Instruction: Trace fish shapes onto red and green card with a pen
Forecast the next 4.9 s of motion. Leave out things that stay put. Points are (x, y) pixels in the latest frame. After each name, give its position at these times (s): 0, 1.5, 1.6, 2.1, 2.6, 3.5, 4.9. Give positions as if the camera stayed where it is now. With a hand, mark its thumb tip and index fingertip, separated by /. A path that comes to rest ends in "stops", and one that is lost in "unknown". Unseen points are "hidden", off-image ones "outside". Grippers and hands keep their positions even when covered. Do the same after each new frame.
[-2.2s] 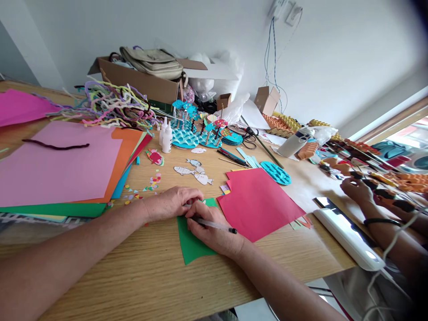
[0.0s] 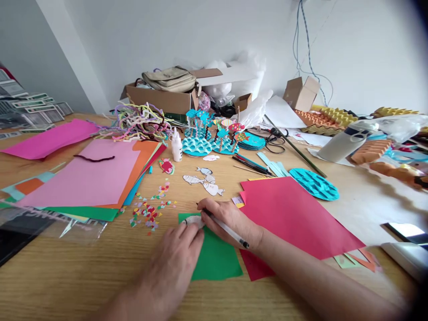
translucent pen with black ends: (225, 227) (208, 214) stops
left hand: (190, 245)/(203, 234) (199, 259)/(201, 236) (198, 258)/(202, 236) (199, 258)/(202, 237) (198, 258)/(202, 236) (197, 258)/(202, 237) (200, 253)/(203, 237)
right hand: (202, 213)/(198, 212) (193, 225)/(187, 227) stops

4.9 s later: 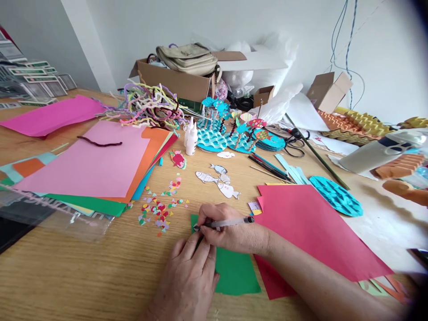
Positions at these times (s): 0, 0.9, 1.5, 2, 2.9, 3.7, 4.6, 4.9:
translucent pen with black ends: (226, 223) (225, 222) (226, 219) (230, 218) (231, 217) (234, 215) (235, 217) (237, 218)
left hand: (212, 261)/(216, 242) (209, 259)/(216, 241) (208, 257)/(216, 240) (209, 256)/(216, 238) (213, 257)/(215, 235) (209, 253)/(216, 233) (206, 253)/(215, 232) (206, 252)/(215, 230)
right hand: (207, 230)/(201, 231) (207, 228)/(201, 228) (208, 226)/(204, 225) (210, 224)/(209, 223) (214, 223)/(210, 222) (216, 221)/(213, 220) stops

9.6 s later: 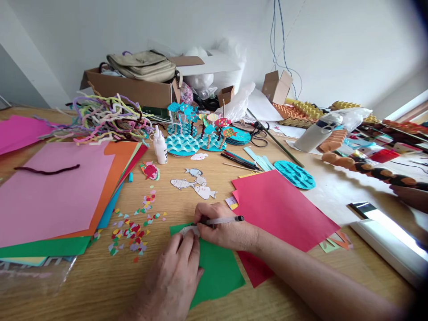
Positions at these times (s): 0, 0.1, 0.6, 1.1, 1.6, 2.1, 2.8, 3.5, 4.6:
translucent pen with black ends: (220, 220) (220, 220) (218, 217) (220, 219) (223, 219) (221, 220) (228, 222) stops
right hand: (201, 228)/(197, 227) (201, 228)/(196, 227) (203, 227)/(198, 228) (204, 228)/(200, 229) (205, 226)/(200, 226) (203, 228)/(199, 228) (212, 229)/(207, 229) stops

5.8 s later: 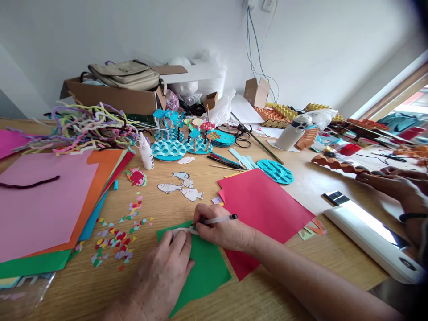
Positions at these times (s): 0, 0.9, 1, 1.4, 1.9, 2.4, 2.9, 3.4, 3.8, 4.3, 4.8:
translucent pen with black ends: (215, 220) (217, 216) (217, 216) (217, 217) (218, 223) (218, 233) (222, 224) (220, 228) (219, 232) (222, 237) (226, 240)
right hand: (201, 227)/(197, 227) (205, 223)/(201, 222) (205, 222)/(201, 222) (205, 222)/(202, 221) (204, 223)/(202, 224) (203, 232)/(200, 233) (206, 224)/(202, 224) (205, 228)/(201, 230) (203, 232)/(199, 234) (205, 236)/(204, 238) (210, 239)/(208, 241)

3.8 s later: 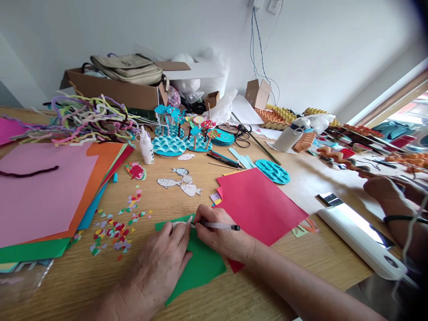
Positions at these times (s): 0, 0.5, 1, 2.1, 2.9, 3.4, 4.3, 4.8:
translucent pen with black ends: (216, 226) (219, 230) (222, 234) (222, 231) (226, 232) (220, 228) (216, 232) (214, 231)
left hand: (181, 248)/(190, 226) (180, 247)/(191, 227) (181, 247)/(189, 227) (181, 248)/(189, 227) (182, 247)/(190, 226) (180, 248)/(190, 224) (168, 230)/(173, 226) (167, 227)/(174, 226)
right hand: (200, 225)/(197, 227) (203, 229)/(201, 231) (207, 232)/(205, 234) (206, 230)/(204, 232) (209, 230)/(207, 232) (200, 210)/(194, 210) (201, 217)/(193, 212) (200, 220)/(192, 212)

